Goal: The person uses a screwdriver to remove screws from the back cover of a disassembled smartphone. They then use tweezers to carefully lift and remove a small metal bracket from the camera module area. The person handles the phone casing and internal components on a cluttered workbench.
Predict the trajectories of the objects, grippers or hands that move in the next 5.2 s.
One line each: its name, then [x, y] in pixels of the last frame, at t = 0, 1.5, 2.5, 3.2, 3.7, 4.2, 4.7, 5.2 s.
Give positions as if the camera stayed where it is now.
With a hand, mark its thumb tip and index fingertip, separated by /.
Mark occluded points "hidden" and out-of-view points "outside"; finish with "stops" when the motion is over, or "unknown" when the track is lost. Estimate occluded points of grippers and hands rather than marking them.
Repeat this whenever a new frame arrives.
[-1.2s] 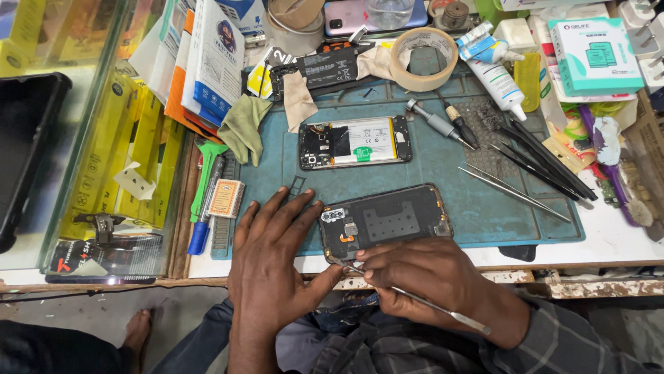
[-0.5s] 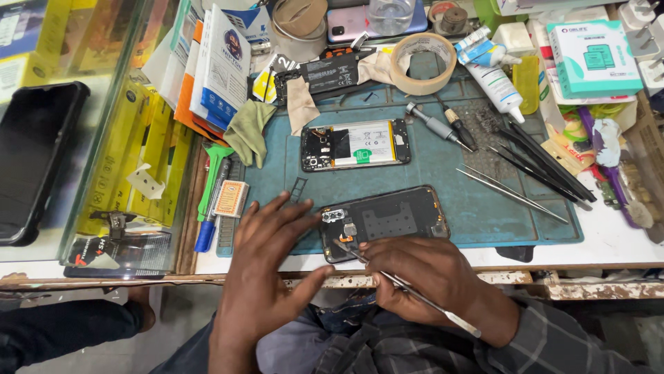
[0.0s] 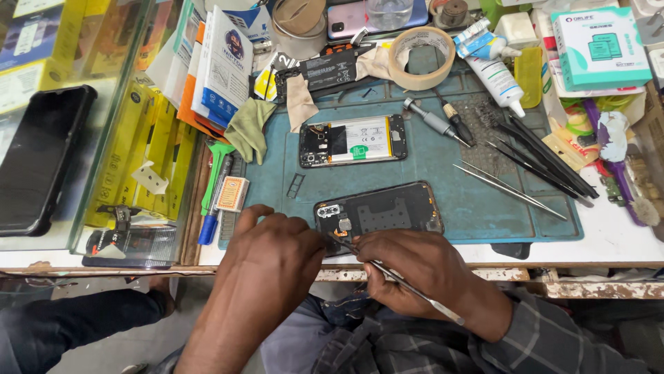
thin metal pry tool: [399, 280] [412, 279] [402, 268] stops
left hand: [322, 255]/[318, 255] [329, 245]/[331, 245] [310, 237]/[307, 230] [307, 260]/[312, 259] [292, 280]/[292, 291] [322, 265]/[305, 262] stops

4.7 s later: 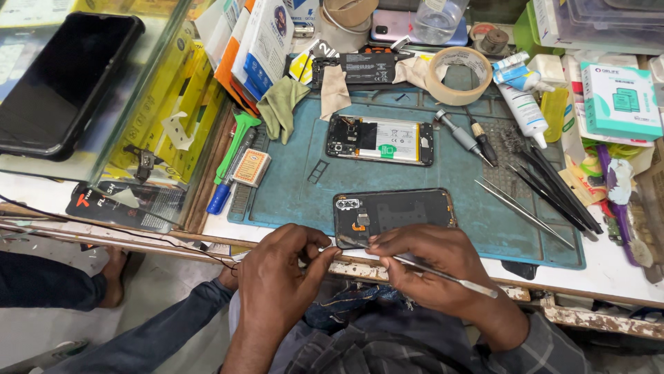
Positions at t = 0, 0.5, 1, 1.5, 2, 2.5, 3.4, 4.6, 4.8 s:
thin metal pry tool: [417, 266] [420, 270] [417, 268] [423, 268] [424, 264] [422, 267] [450, 250] [452, 257] [447, 262]
left hand: [333, 252]/[319, 247] [332, 252]/[321, 247] [333, 252]/[322, 249] [334, 252]/[323, 250] [335, 254]/[321, 250] [335, 253]/[326, 244] [331, 267]/[317, 257] [336, 235]/[337, 230] [341, 238]/[327, 226]
right hand: [385, 267]/[380, 252] [388, 273]/[384, 260] [386, 268]/[383, 255] [390, 270]/[387, 257] [390, 260]/[388, 252] [388, 266]/[386, 252] [423, 239]/[422, 230] [420, 243]/[418, 233] [413, 251]/[416, 239]

